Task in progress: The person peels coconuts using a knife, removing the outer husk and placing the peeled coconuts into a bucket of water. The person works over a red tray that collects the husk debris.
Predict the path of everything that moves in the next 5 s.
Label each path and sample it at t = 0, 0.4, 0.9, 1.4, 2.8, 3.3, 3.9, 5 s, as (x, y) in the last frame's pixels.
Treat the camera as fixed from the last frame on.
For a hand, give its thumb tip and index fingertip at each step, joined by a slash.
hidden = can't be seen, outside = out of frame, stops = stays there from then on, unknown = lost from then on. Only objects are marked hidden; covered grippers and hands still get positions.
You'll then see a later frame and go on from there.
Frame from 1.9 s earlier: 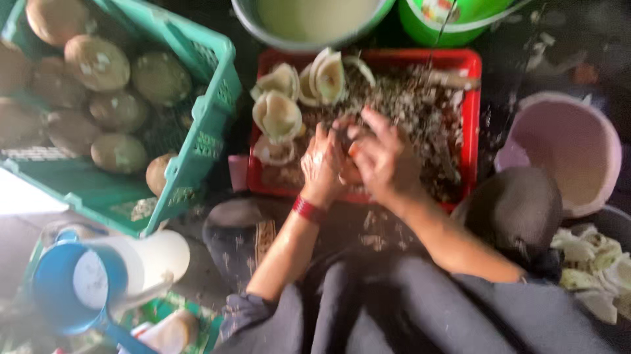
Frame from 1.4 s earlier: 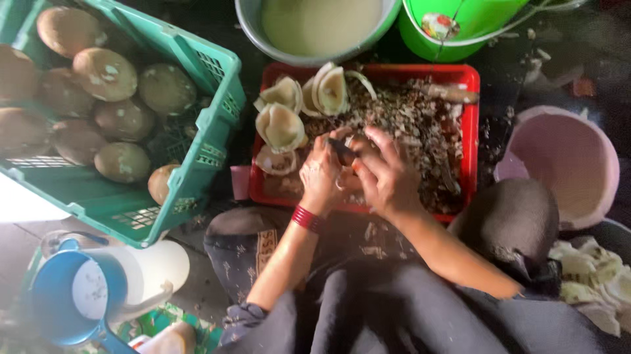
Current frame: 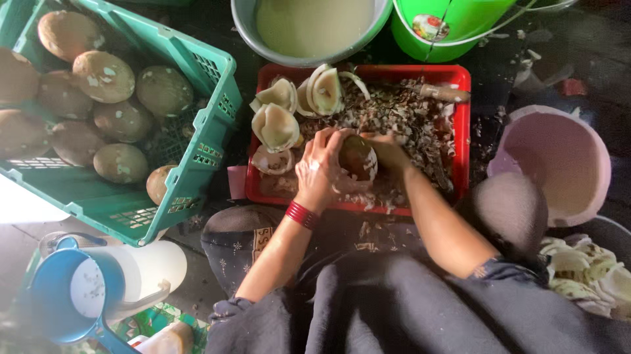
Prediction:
dark-handled peeling knife: (369, 137) (358, 135) (354, 123) (357, 129) (362, 116) (339, 143) (360, 131) (363, 122)
left hand: (365, 187)/(350, 131) (367, 180)/(343, 130) (360, 182)/(345, 132) (353, 181)/(347, 131) (370, 185)/(336, 132) (368, 178)/(334, 129) (363, 179)/(343, 128) (367, 177)/(332, 123)
right hand: (357, 135)/(355, 142) (360, 136)/(358, 135) (357, 119)/(349, 123) (364, 126)/(358, 133) (370, 132)/(358, 132) (357, 151)/(354, 140) (362, 136)/(357, 130) (363, 143)/(362, 139)

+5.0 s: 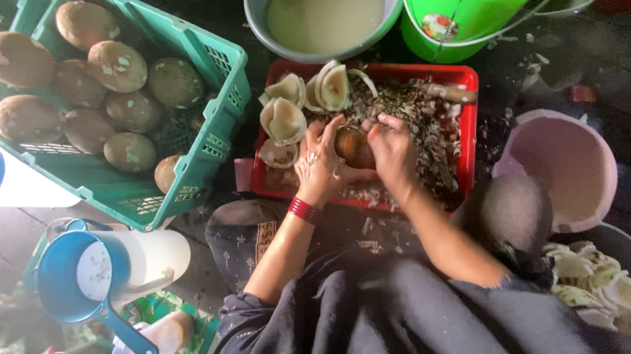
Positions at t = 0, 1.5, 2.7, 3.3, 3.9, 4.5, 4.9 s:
partly peeled coconut: (353, 148) (353, 151) (350, 157) (360, 158) (349, 162) (345, 161) (354, 157)
dark-handled peeling knife: (371, 122) (364, 127) (345, 142) (364, 124) (377, 118) (343, 143) (379, 111)
left hand: (372, 175)/(340, 120) (368, 177)/(351, 128) (346, 163)/(341, 123) (362, 173)/(352, 127) (361, 196)/(338, 135) (360, 171)/(335, 124) (372, 187)/(343, 125)
right hand: (370, 142)/(368, 139) (364, 132)/(360, 133) (360, 152)/(362, 139) (360, 123)/(353, 124) (383, 127)/(365, 131) (366, 146)/(364, 137) (382, 130)/(372, 126)

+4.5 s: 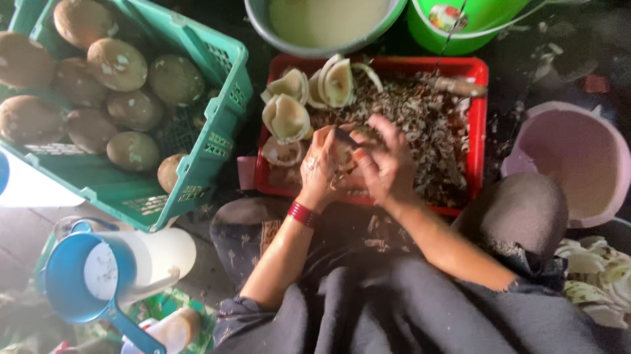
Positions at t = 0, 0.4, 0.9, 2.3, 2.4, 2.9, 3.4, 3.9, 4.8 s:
dark-handled peeling knife: (347, 139) (384, 105) (334, 153) (377, 111) (374, 109) (344, 153) (366, 120) (372, 116) (365, 117)
left hand: (365, 168)/(339, 119) (377, 184)/(347, 120) (360, 154)/(353, 122) (370, 178)/(352, 129) (366, 182)/(345, 121) (367, 157)/(353, 120) (372, 176)/(353, 121) (362, 185)/(336, 120) (364, 175)/(339, 123)
right hand: (370, 142)/(369, 132) (387, 124)/(377, 120) (356, 152)/(356, 138) (384, 131)/(371, 130) (374, 136)/(366, 132) (362, 145)/(362, 142) (369, 125)/(367, 124) (382, 120)/(381, 137) (371, 122)/(362, 127)

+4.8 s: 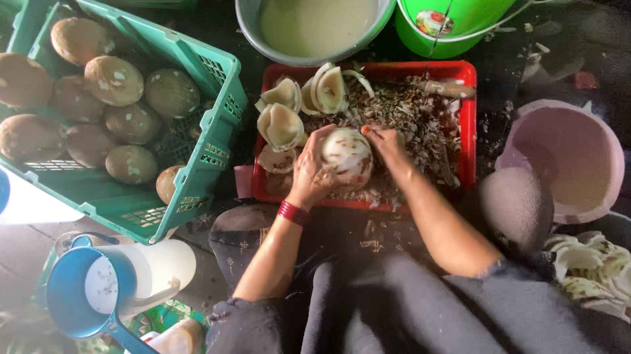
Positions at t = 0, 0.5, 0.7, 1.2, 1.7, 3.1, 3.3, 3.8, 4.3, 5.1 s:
partly peeled coconut: (346, 157) (343, 159) (349, 155) (348, 158) (346, 155) (359, 152) (355, 154) (354, 154) (349, 157) (361, 156)
dark-handled peeling knife: (358, 121) (336, 139) (336, 146) (345, 129) (359, 111) (368, 111) (380, 111) (363, 117) (368, 115) (363, 116)
left hand: (359, 178)/(332, 128) (346, 169)/(341, 125) (354, 173)/(342, 124) (361, 174)/(337, 126) (364, 181)/(318, 125) (371, 177)/(348, 124) (369, 180)/(337, 121) (366, 183)/(345, 135) (362, 189)/(341, 126) (350, 176)/(349, 124)
right hand: (364, 126)/(356, 131) (343, 148)/(344, 143) (348, 145)/(351, 136) (348, 137)/(350, 128) (372, 128)/(363, 124) (369, 123)/(366, 120) (380, 118)/(366, 118) (356, 132)/(361, 118) (370, 135)/(359, 142) (370, 125)/(359, 126)

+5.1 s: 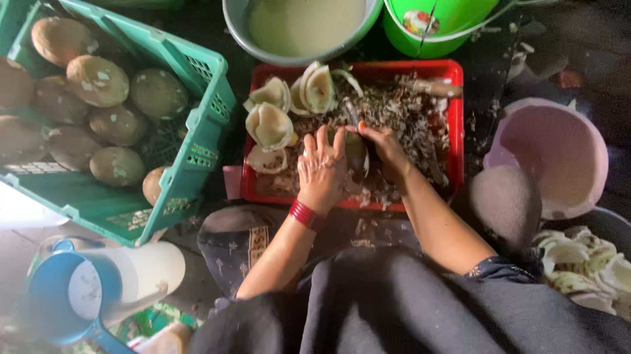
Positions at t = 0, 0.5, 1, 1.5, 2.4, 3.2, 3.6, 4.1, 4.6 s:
partly peeled coconut: (351, 155) (344, 154) (339, 154) (352, 151) (340, 154) (343, 155) (342, 157) (338, 156) (337, 160)
dark-handled peeling knife: (353, 116) (354, 113) (350, 128) (364, 123) (350, 126) (342, 113) (345, 117) (343, 116) (344, 123)
left hand: (341, 176)/(339, 123) (355, 185)/(332, 127) (352, 188)/(331, 130) (359, 181)/(335, 121) (357, 184)/(326, 132) (357, 185)/(331, 130) (335, 172)/(329, 121) (355, 182)/(326, 127) (332, 167)/(337, 119)
right hand: (360, 125)/(350, 126) (355, 128)/(346, 126) (348, 133)/(351, 117) (365, 125)/(363, 134) (348, 132)/(341, 129) (341, 129)/(338, 132) (351, 129)/(349, 129) (343, 123)/(337, 125) (355, 116)/(345, 123)

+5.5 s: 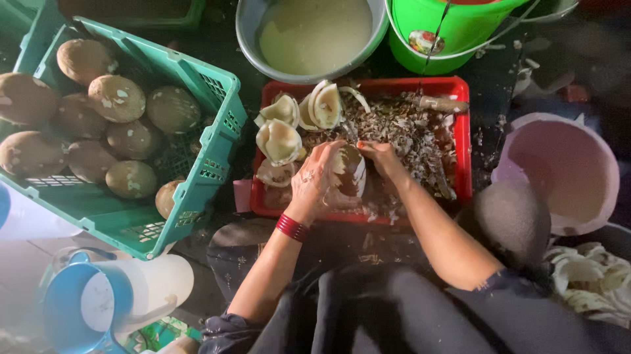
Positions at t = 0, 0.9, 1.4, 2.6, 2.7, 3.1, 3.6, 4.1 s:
dark-handled peeling knife: (351, 136) (351, 136) (349, 138) (352, 124) (334, 153) (433, 20) (368, 124) (336, 164)
left hand: (340, 176)/(343, 137) (354, 195)/(341, 144) (342, 185)/(341, 143) (354, 194)/(342, 145) (341, 179)/(337, 138) (349, 186)/(344, 140) (337, 184)/(341, 140) (346, 175)/(348, 143)
right hand: (357, 135)/(351, 133) (351, 141)/(345, 144) (354, 145)/(350, 147) (353, 135)/(346, 142) (355, 141)/(354, 142) (444, 43)/(425, 45) (369, 148)/(357, 149) (347, 157)/(350, 153)

